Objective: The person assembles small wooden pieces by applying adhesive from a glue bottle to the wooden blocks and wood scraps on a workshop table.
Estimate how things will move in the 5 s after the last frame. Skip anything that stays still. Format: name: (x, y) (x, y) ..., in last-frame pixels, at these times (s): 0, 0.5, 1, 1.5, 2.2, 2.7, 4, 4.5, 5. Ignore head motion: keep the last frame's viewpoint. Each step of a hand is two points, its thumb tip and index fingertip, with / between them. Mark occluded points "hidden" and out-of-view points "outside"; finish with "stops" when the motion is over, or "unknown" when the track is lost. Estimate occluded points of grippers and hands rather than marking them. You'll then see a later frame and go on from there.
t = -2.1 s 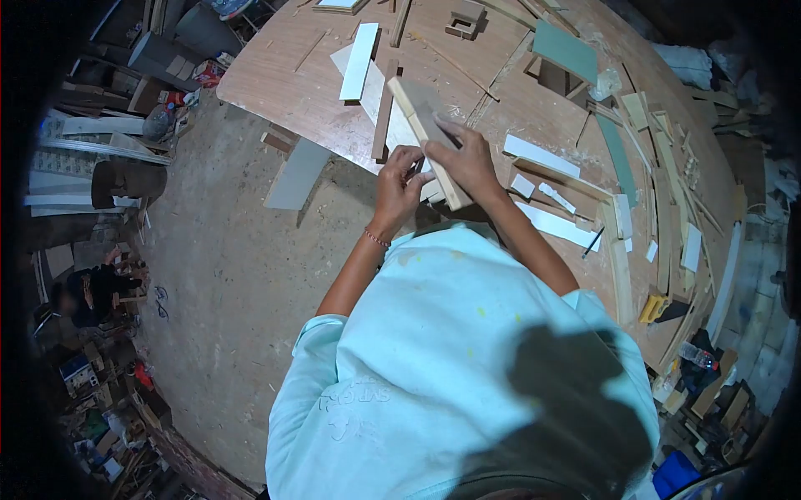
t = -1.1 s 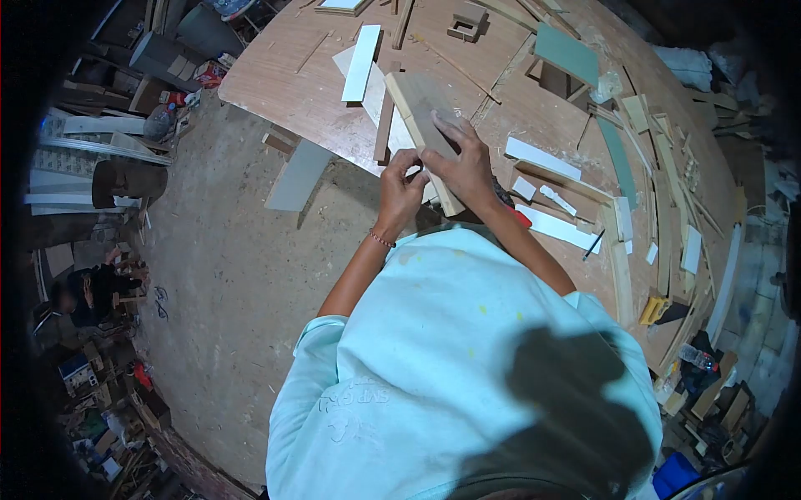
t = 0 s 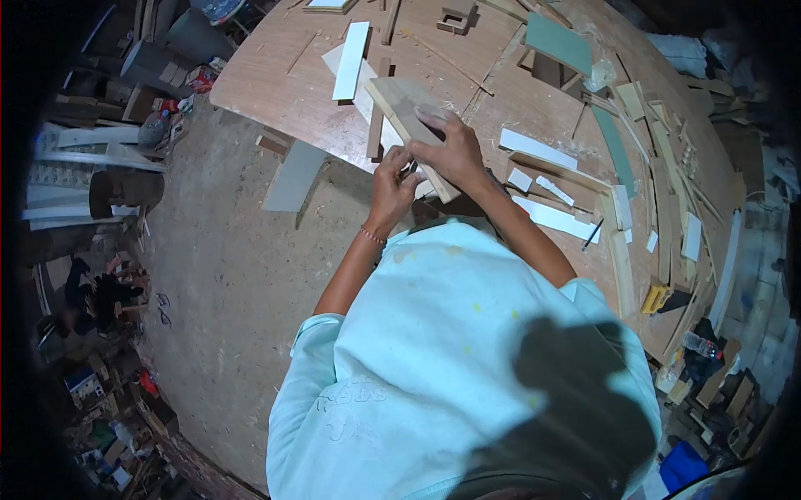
wooden sanding block: (414, 132) (430, 125) (421, 142) (423, 134) (423, 135) (448, 115) (421, 147) (439, 137) (452, 138)
small white-faced wood piece: (408, 169) (430, 175) (413, 179) (416, 186) (416, 190) (436, 185) (412, 177) (440, 186) (468, 179)
left hand: (426, 176)/(423, 159) (428, 184)/(432, 167) (433, 191)/(432, 171) (432, 194)/(432, 175) (430, 196)/(431, 177) (434, 204)/(441, 178) (427, 181)/(428, 161) (438, 197)/(443, 177) (475, 193)/(470, 172)
right hand: (414, 141)/(425, 108) (421, 138)/(435, 112) (421, 151)/(434, 123) (418, 147)/(430, 118) (416, 149)/(431, 120) (439, 122)/(452, 102) (421, 157)/(433, 126) (433, 147)/(447, 120) (443, 158)/(454, 136)

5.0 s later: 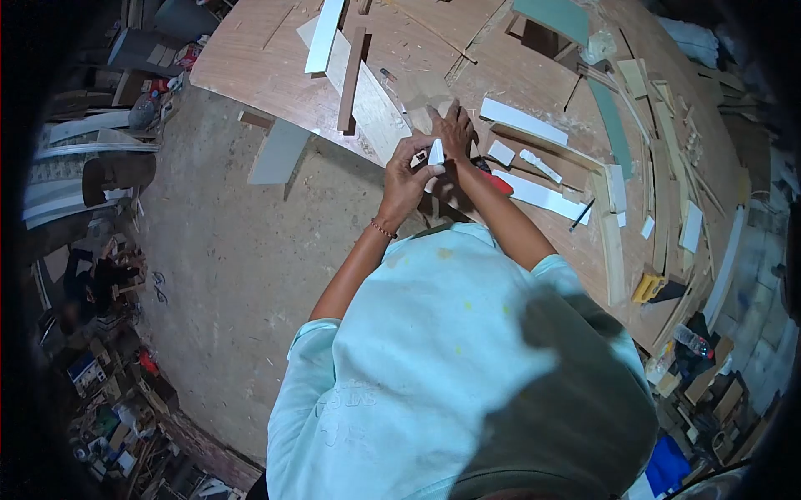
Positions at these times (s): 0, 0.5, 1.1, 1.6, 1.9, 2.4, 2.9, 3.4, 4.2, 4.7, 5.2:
small white-faced wood piece: (436, 152) (490, 161) (530, 175) (521, 171) (528, 166) (529, 162) (527, 160) (529, 161) (535, 153) (583, 140) (610, 79)
glue-coated applicator stick: (539, 165) (539, 165) (540, 165) (545, 162) (551, 164) (553, 161) (551, 167) (555, 159) (555, 162) (599, 137) (628, 72)
left hand: (442, 168)/(438, 145) (497, 173)/(486, 154) (532, 187)/(528, 168) (522, 183)/(519, 166) (530, 180)/(527, 161) (531, 174)/(528, 156) (529, 172)/(527, 153) (531, 174)/(529, 155) (537, 166)/(537, 146) (583, 152)/(584, 136) (613, 87)/(606, 69)
right hand: (417, 129)/(430, 106) (511, 162)/(505, 145) (546, 181)/(556, 166) (556, 174)/(557, 171) (565, 179)/(560, 169) (569, 177)/(567, 163) (568, 184)/(565, 171) (570, 177)/(570, 162) (570, 178)/(570, 165) (609, 157)/(613, 143) (634, 93)/(637, 85)

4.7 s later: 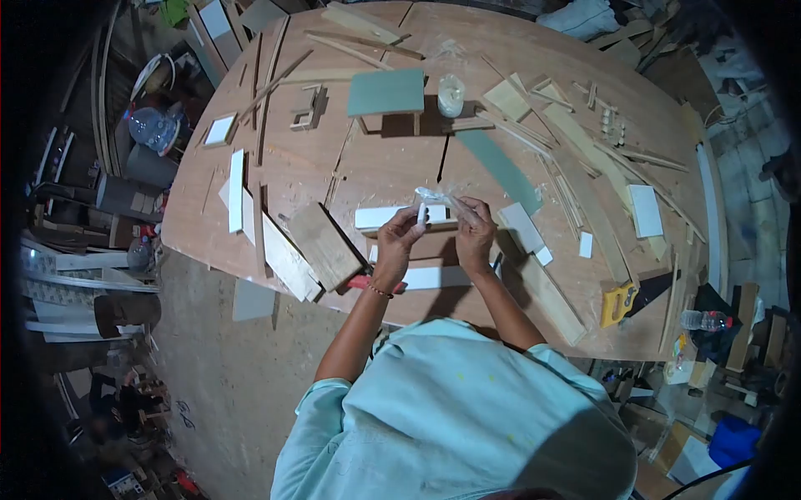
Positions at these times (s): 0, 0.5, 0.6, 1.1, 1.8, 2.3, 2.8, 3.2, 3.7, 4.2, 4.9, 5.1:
small white-faced wood piece: (422, 215) (449, 128) (450, 119) (444, 116) (396, 207) (443, 252) (468, 242) (473, 239) (487, 238) (484, 233) stops
glue-coated applicator stick: (442, 200) (469, 106) (467, 91) (460, 87) hidden hidden hidden hidden hidden hidden hidden hidden
left hand: (425, 227)/(423, 210) (453, 135)/(444, 121) (456, 124)/(444, 111) (451, 120)/(435, 107) (387, 201)/(402, 203) (427, 238)/(442, 245) (452, 252)/(454, 243) (461, 257)/(461, 238) (462, 261)/(467, 239) (464, 259)/(475, 240) stops
right hand: (460, 214)/(454, 199) (482, 124)/(482, 113) (478, 104)/(478, 97) (468, 84)/(466, 79) (426, 213)/(431, 200) (444, 260)/(451, 252) (469, 251)/(477, 241) (472, 251)/(479, 239) (486, 247)/(494, 243) (483, 241)/(493, 238) (479, 237)/(488, 236) (479, 236)/(489, 232)

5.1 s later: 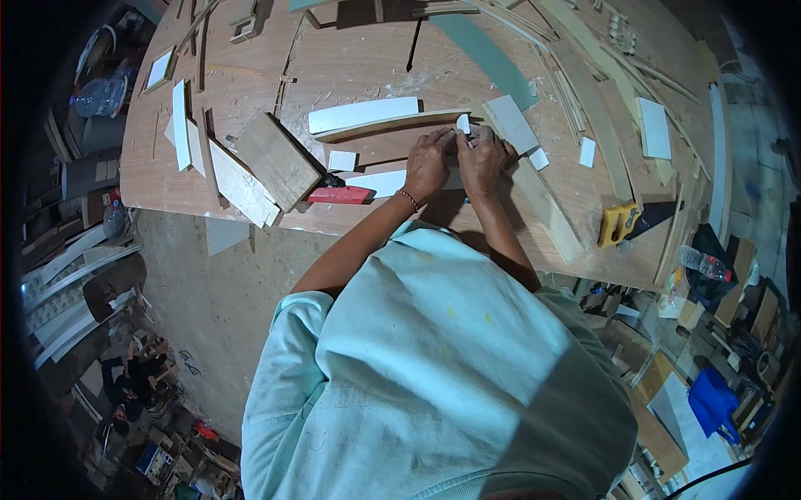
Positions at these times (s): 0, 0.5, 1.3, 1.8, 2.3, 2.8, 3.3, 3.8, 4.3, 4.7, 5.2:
left hand: (440, 158)/(453, 134) (445, 123)/(452, 96) (454, 116)/(461, 112) (457, 116)/(459, 111) (458, 116)/(460, 104) (448, 110)/(448, 96) (433, 105)/(443, 98) (446, 118)/(452, 110) (451, 117)/(454, 117) stops
right hand: (460, 133)/(473, 128) (469, 142)/(476, 131) (457, 140)/(467, 136) (456, 141)/(467, 136) (468, 134)/(474, 123) (475, 144)/(471, 132) (472, 143)/(471, 130) (461, 133)/(473, 138) stops

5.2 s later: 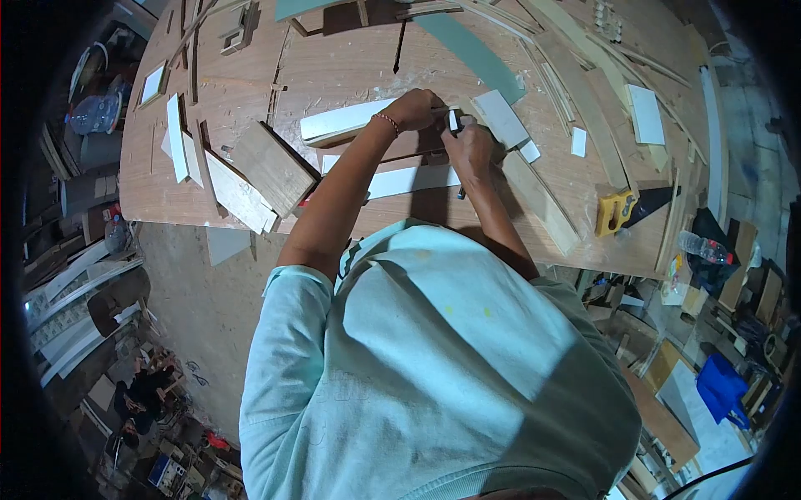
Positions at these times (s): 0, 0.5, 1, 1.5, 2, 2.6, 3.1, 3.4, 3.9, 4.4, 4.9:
small white-faced wood piece: (329, 164) (329, 164) (329, 164) (329, 164) (329, 164) (329, 164) (329, 164) (329, 164) (329, 164) (328, 167) (310, 165)
left hand: (439, 115)/(441, 116) (438, 115)/(442, 112) (442, 113)/(436, 115) (442, 113)/(437, 115) (438, 114)/(439, 115) (442, 114)/(438, 115) (442, 115)/(441, 110) (423, 112)/(422, 93) (309, 141)/(307, 129) (324, 194)/(315, 177) (315, 177)/(307, 176)
right hand: (446, 129)/(460, 128) (446, 134)/(458, 133) (445, 136)/(456, 132) (447, 135)/(454, 134) (448, 134)/(455, 134) (451, 132)/(455, 131) (449, 133)/(457, 132) (450, 138)/(466, 142) (355, 173)/(359, 158) (339, 178)/(334, 150) (328, 168)/(321, 151)

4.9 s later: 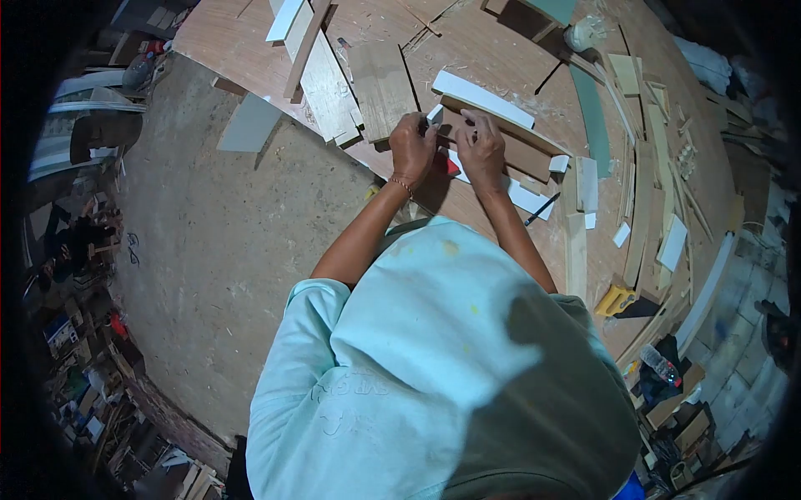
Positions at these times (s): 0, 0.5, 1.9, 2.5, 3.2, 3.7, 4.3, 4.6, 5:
right hand: (460, 129)/(467, 111) (447, 130)/(450, 121) (447, 122)/(448, 117) (445, 120)/(448, 120) (449, 123)/(450, 117) (453, 125)/(455, 116) (456, 127)/(456, 116) (452, 128)/(454, 117) (448, 128)/(453, 120)

